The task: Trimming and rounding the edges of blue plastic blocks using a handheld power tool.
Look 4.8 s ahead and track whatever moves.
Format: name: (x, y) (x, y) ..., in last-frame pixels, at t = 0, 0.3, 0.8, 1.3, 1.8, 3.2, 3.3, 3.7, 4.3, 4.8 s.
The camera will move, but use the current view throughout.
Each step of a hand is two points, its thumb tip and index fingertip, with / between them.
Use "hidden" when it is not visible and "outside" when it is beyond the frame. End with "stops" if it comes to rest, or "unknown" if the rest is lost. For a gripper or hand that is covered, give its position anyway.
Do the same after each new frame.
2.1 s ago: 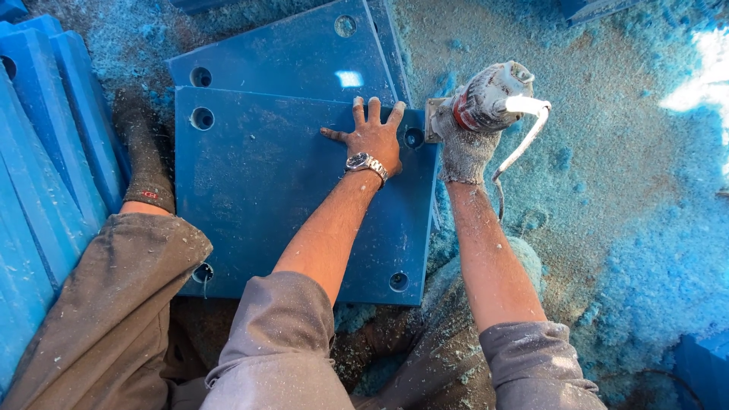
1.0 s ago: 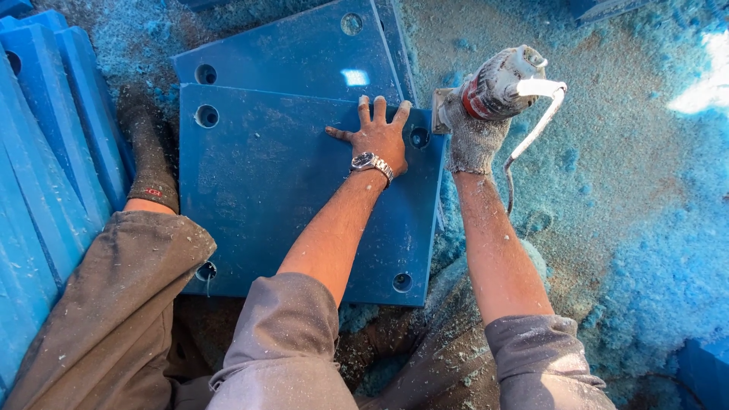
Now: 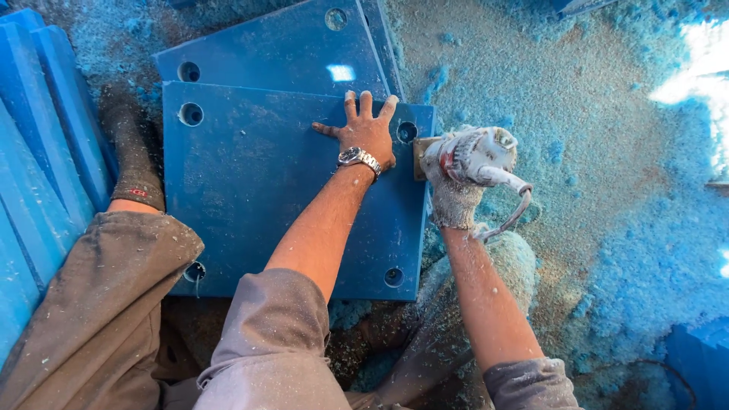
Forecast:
handheld electric trim router: (467, 157) (477, 102) (521, 103) (592, 238) (580, 287) (444, 292) (443, 290) (446, 282) (441, 274) (441, 276)
blue plastic block with four corner holes: (295, 191) (298, 192) (303, 189) (323, 191) (332, 149) (332, 155) (331, 155) (330, 154) stops
left hand: (392, 166)/(394, 98) (389, 159)/(397, 100) (408, 172)/(414, 136) (452, 207)/(451, 160) (410, 267)/(439, 226) (408, 306)/(411, 266) (409, 306)/(411, 265) (407, 301)/(414, 264) (409, 305)/(409, 262) (407, 304)/(398, 257)
right hand: (425, 161)/(448, 140) (435, 108)/(455, 94) (482, 101)/(494, 101) (584, 233)/(596, 204) (557, 290)/(586, 253) (421, 290)/(431, 279) (424, 290)/(432, 279) (439, 282)/(434, 270) (446, 278)/(433, 263) (436, 284)/(433, 271)

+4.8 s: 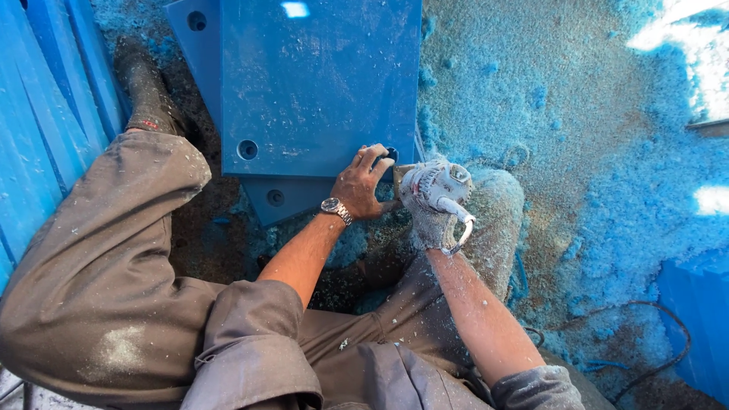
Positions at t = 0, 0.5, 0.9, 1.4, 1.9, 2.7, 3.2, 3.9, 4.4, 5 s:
handheld electric trim router: (434, 186) (435, 183) (436, 179) (436, 174) (437, 169) (439, 160) (443, 152) (443, 143) (444, 135) (445, 124)
right hand: (429, 196)/(426, 180) (443, 227)/(449, 215) (410, 192)/(419, 180) (402, 179)/(414, 170) (403, 173)/(420, 157) (404, 161)/(423, 145) (406, 157)/(422, 138) (406, 148)/(425, 130) (409, 143)/(425, 127) (408, 134)/(425, 122)

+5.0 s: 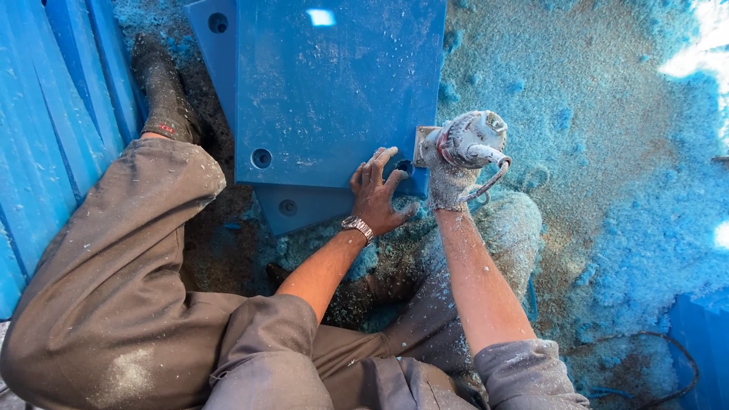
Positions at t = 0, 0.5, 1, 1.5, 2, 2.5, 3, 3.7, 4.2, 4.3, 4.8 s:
handheld electric trim router: (466, 141) (468, 134) (469, 127) (471, 119) (473, 111) (474, 102) (476, 93) (477, 81) (479, 72) (478, 70) (478, 62)
right hand: (427, 149)/(445, 137) (429, 152)/(447, 140) (433, 147)/(450, 136) (430, 130)/(446, 120) (430, 123)/(453, 112) (433, 114)/(454, 104) (432, 107)/(453, 96) (440, 105)/(464, 91) (442, 99)/(469, 84) (439, 93)/(466, 77) (433, 79)/(463, 63)

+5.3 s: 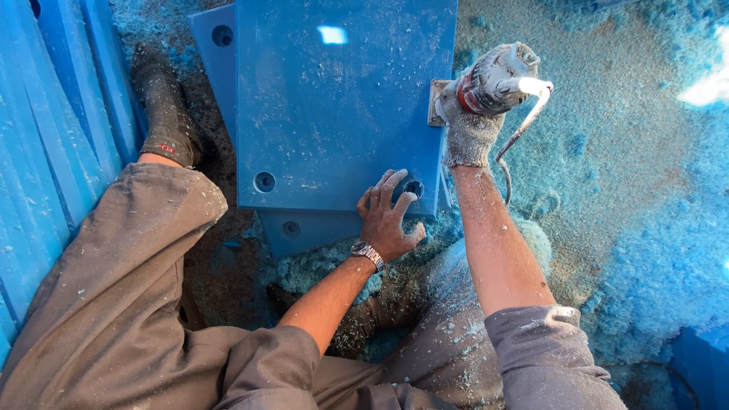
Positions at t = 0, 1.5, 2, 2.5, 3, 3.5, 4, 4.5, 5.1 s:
handheld electric trim router: (490, 83) (492, 59) (491, 57) (482, 97) (474, 163) (475, 172) (467, 179) (475, 174) (476, 167)
blue plastic block with four corner holes: (344, 88) (342, 85) (346, 85) (343, 115) (335, 164) (340, 155) (339, 160) (340, 151) (341, 150)
left hand: (418, 227)/(413, 200) (415, 227)/(411, 201) (422, 221)/(415, 199) (416, 248)/(410, 219) (390, 298)/(393, 268) (399, 153)/(400, 98) (404, 129)/(425, 44) (406, 122)/(425, 39) (406, 121)/(424, 39)
right hand: (447, 97)/(477, 81) (449, 75)/(480, 58) (450, 69)/(479, 50) (448, 102)/(476, 79) (437, 170)/(475, 147) (444, 174)/(461, 157) (439, 181)/(454, 165) (437, 173)/(459, 154) (437, 166)/(457, 152)

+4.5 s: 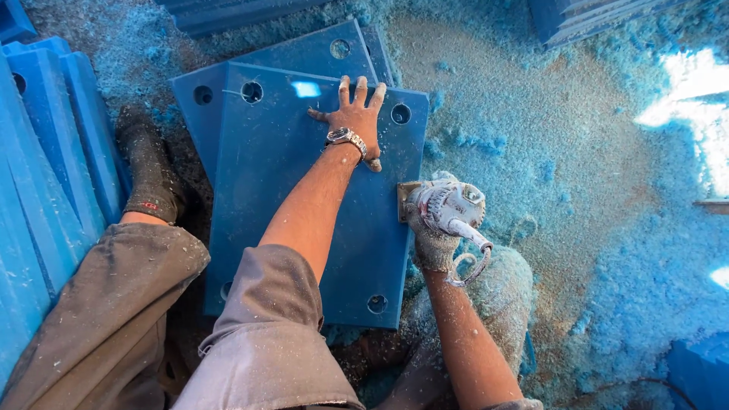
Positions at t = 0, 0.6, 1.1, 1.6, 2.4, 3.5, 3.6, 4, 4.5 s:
handheld electric trim router: (447, 205) (448, 198) (449, 191) (450, 182) (452, 168) (455, 149) (455, 147) (457, 141) (459, 132)
right hand: (411, 207)/(430, 187) (410, 201)/(428, 185) (410, 195)/(428, 178) (410, 187)/(431, 170) (411, 175)/(433, 154) (411, 158)/(434, 137) (412, 157)/(434, 137) (413, 151)/(439, 131) (414, 143)/(442, 124)

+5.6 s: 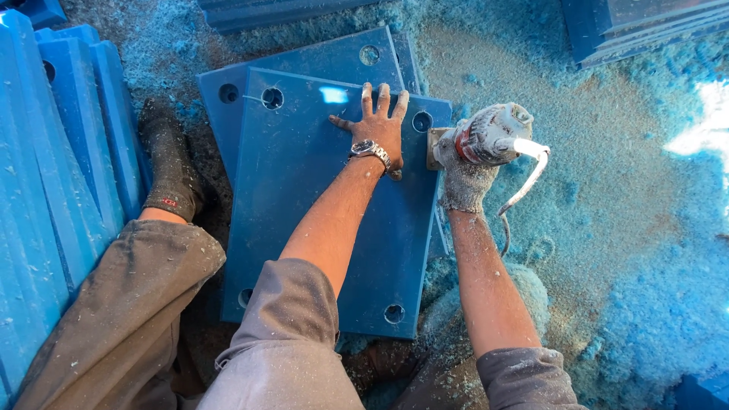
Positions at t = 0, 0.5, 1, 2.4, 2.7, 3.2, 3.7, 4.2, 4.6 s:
handheld electric trim router: (486, 136) (489, 128) (491, 121) (495, 97) (499, 89) (501, 80) (503, 71) (505, 99) (483, 209)
right hand: (443, 145)/(474, 128) (444, 138)/(474, 120) (447, 129)/(476, 112) (452, 106)/(483, 92) (454, 99)/(483, 87) (456, 92)/(489, 79) (457, 86)/(494, 72) (458, 102)/(488, 87) (444, 199)/(474, 182)

